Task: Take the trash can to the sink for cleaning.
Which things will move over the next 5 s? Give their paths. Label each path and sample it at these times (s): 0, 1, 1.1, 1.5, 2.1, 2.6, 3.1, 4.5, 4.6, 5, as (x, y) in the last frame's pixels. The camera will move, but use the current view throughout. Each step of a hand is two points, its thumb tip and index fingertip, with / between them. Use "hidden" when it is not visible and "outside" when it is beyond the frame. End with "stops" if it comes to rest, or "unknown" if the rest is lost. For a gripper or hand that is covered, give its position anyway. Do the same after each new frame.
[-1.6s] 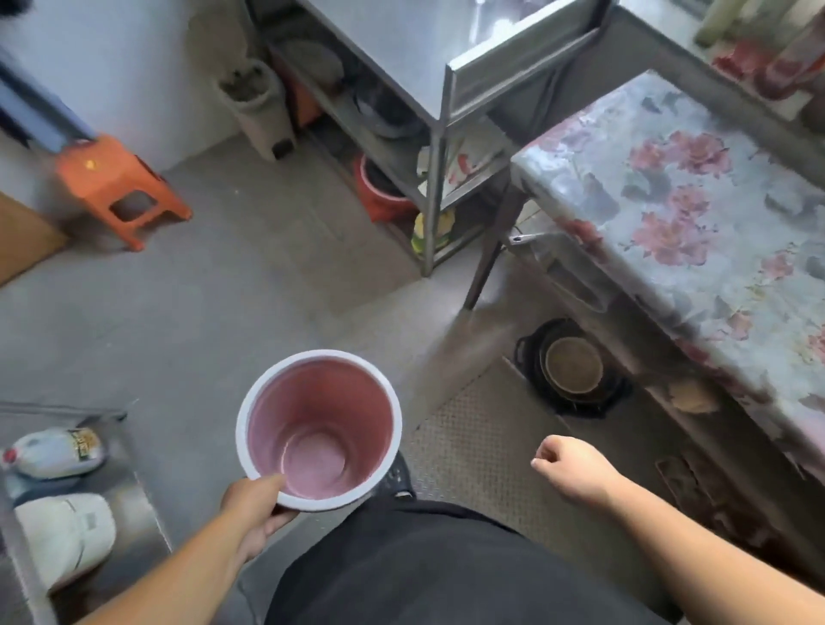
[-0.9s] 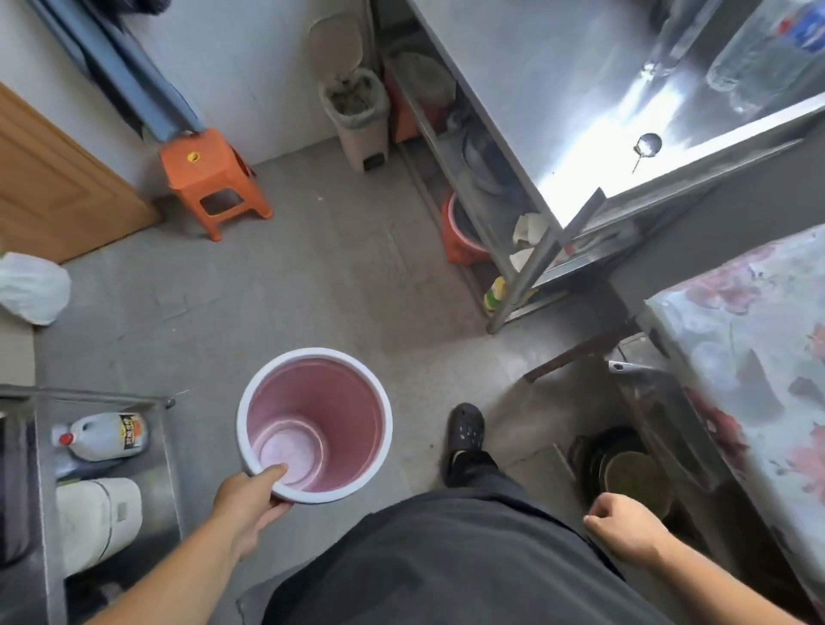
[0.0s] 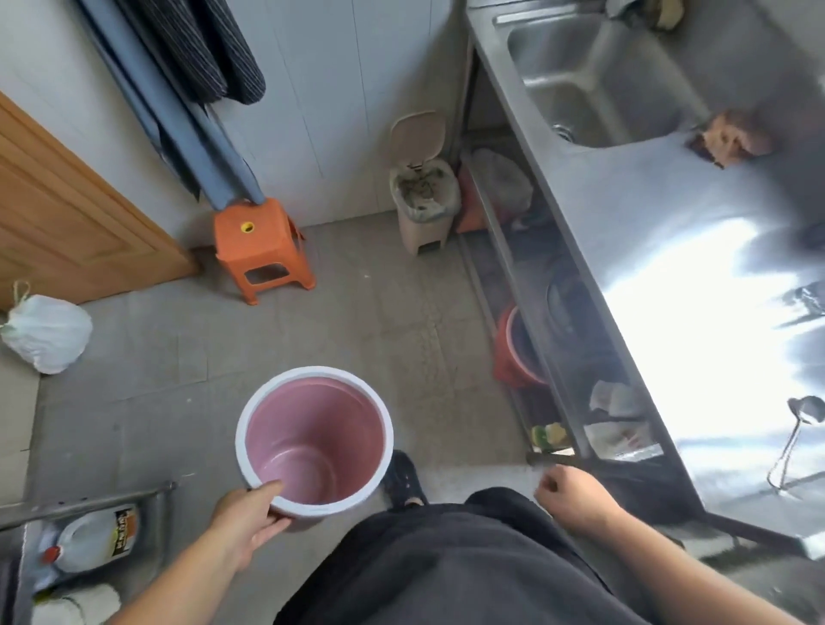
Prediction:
pink trash can with white rim: (314, 442) (329, 201) (334, 188) (386, 90) outside outside outside (598, 34) stops
left hand: (284, 488)/(278, 491) (294, 209)/(289, 214) (298, 194)/(295, 198) (342, 83)/(344, 87) outside outside outside (561, 9)/(555, 35) stops
right hand: (543, 494)/(557, 504) (479, 217)/(482, 225) (471, 202)/(473, 208) (471, 197)/(474, 199) (492, 147)/(498, 140) (519, 127)/(523, 130) (552, 95)/(555, 93) unknown

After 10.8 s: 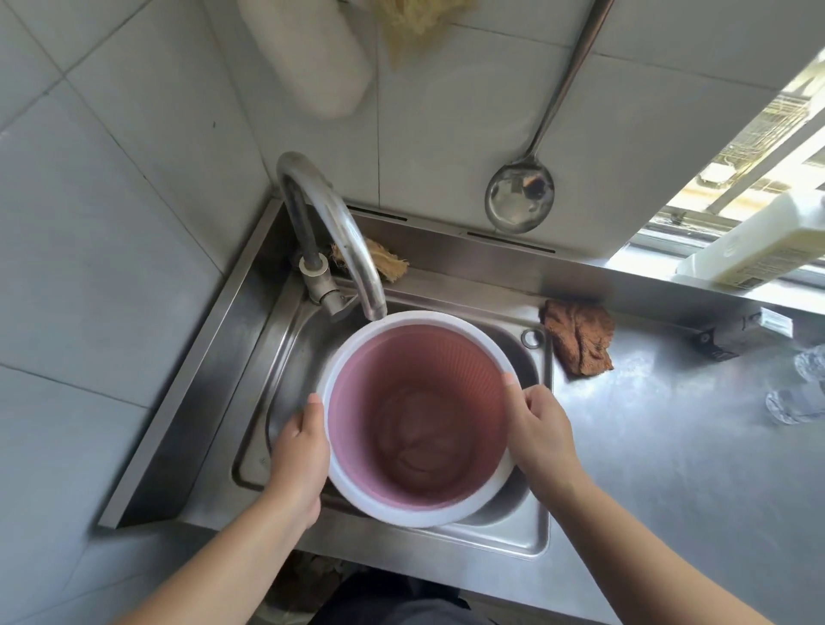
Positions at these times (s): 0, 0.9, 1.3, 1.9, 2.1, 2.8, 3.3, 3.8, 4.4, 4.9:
pink trash can with white rim: (418, 419) (442, 390) (445, 401) (446, 391) (423, 367) (433, 392) (435, 365) (477, 347) (503, 410) (492, 417)
left hand: (312, 395)/(325, 403) (339, 358)/(358, 378) (344, 364)/(362, 381) (344, 358)/(359, 374) (318, 336)/(333, 352) (331, 362)/(345, 378) (326, 346)/(351, 360) (379, 349)/(397, 359) (385, 420)/(422, 426) (400, 436)/(426, 438)
right hand: (506, 374)/(524, 420) (537, 350)/(540, 393) (536, 358)/(534, 399) (532, 344)/(538, 379) (513, 326)/(511, 365) (518, 342)/(529, 381) (527, 307)/(531, 352) (560, 254)/(559, 288) (508, 307)/(537, 334) (454, 304)/(478, 329)

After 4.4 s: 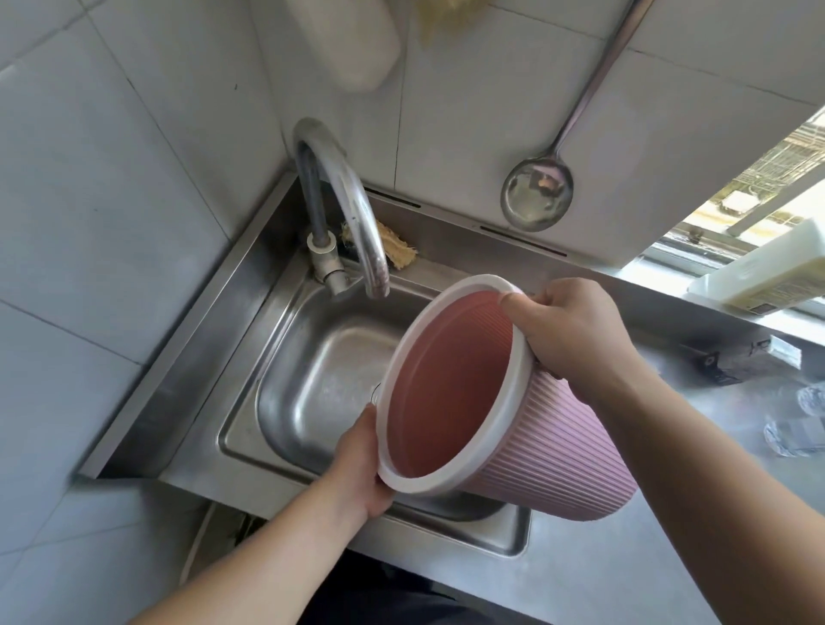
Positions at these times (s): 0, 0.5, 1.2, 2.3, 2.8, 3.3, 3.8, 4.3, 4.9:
pink trash can with white rim: (496, 406) (484, 411) (483, 425) (514, 431) (499, 386) (424, 353) (420, 372) (434, 382) (422, 394)
brown cleaning cloth: (585, 343) (585, 343) (585, 343) (585, 343) (585, 343) (585, 343) (585, 343) (585, 343) (574, 325)
left hand: (376, 404)/(412, 414) (390, 422)/(416, 427) (398, 445)/(402, 449) (430, 466)/(427, 464) (409, 419)/(413, 421) (321, 369)/(352, 366) (318, 358)/(340, 365) (352, 362)/(357, 371) (343, 370)/(349, 381)
right hand: (513, 300)/(540, 331) (459, 293)/(480, 320) (438, 294)/(457, 312) (429, 288)/(444, 297) (446, 248)/(473, 269) (476, 252)/(498, 287) (502, 359)/(512, 372) (513, 381)/(525, 391) (542, 352)/(579, 314)

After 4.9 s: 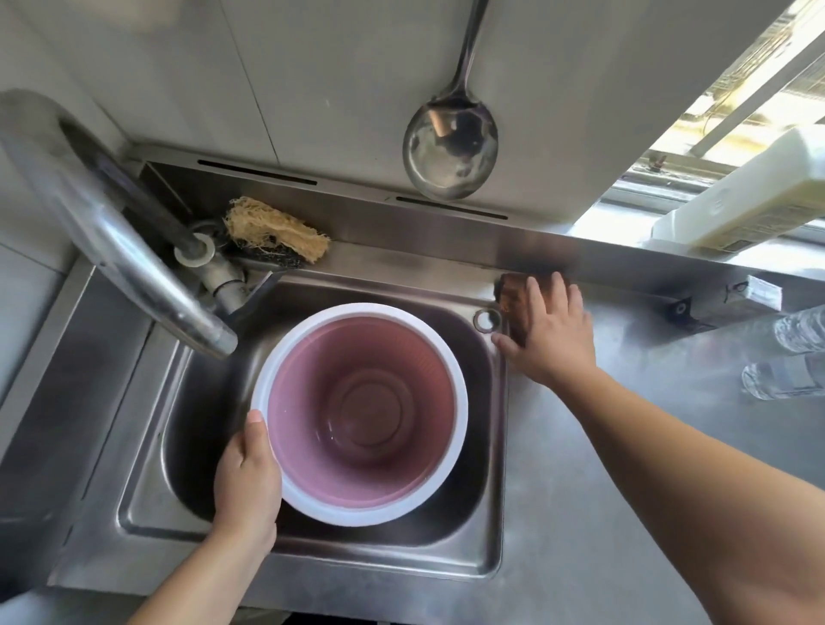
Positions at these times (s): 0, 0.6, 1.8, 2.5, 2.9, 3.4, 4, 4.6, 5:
pink trash can with white rim: (360, 414) (361, 414) (370, 412) (363, 408) (364, 410) (366, 425) (368, 427) (369, 448) (369, 435)
brown cleaning cloth: (526, 304) (535, 297) (306, 368) (299, 360) (277, 407) (339, 486) (408, 396) (340, 472) (349, 447)
left hand: (250, 412)/(271, 415) (249, 413)/(271, 415) (255, 411)/(273, 411) (254, 407)/(289, 409) (245, 412)/(281, 415) (251, 411)/(275, 433) (256, 413)/(285, 432) (267, 409)/(276, 451) (265, 401)/(288, 432)
right hand: (495, 335)/(534, 283) (531, 318)/(534, 297) (351, 337)/(351, 337) (278, 345)/(311, 354) (279, 420)/(275, 442) (358, 491)/(381, 498) (418, 427)/(413, 413) (367, 487)/(367, 486) (357, 465)/(355, 453)

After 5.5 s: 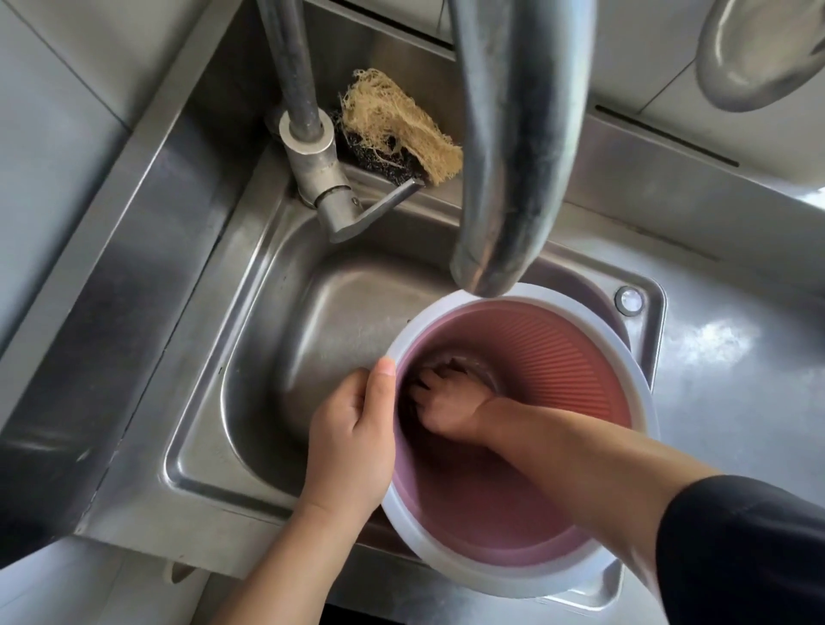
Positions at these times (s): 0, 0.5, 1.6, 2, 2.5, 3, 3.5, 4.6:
pink trash can with white rim: (513, 438) (504, 433) (515, 420) (522, 443) (539, 437) (517, 413) (539, 419) (533, 422)
brown cleaning cloth: (425, 384) (435, 364) (425, 377) (434, 426) (498, 398) (444, 348) (482, 395) (446, 352)
left hand: (379, 360)/(396, 396) (365, 363)/(376, 411) (385, 371)/(406, 403) (383, 370)/(399, 409) (400, 371)/(414, 407) (390, 344)/(405, 378) (409, 349)/(415, 394) (409, 355)/(428, 365)
right hand: (438, 429)/(436, 413) (422, 389)/(422, 362) (413, 402)/(413, 385) (438, 446)/(436, 434) (485, 426)/(480, 407) (435, 371)/(436, 356) (459, 411)/(468, 388) (446, 336)/(428, 333)

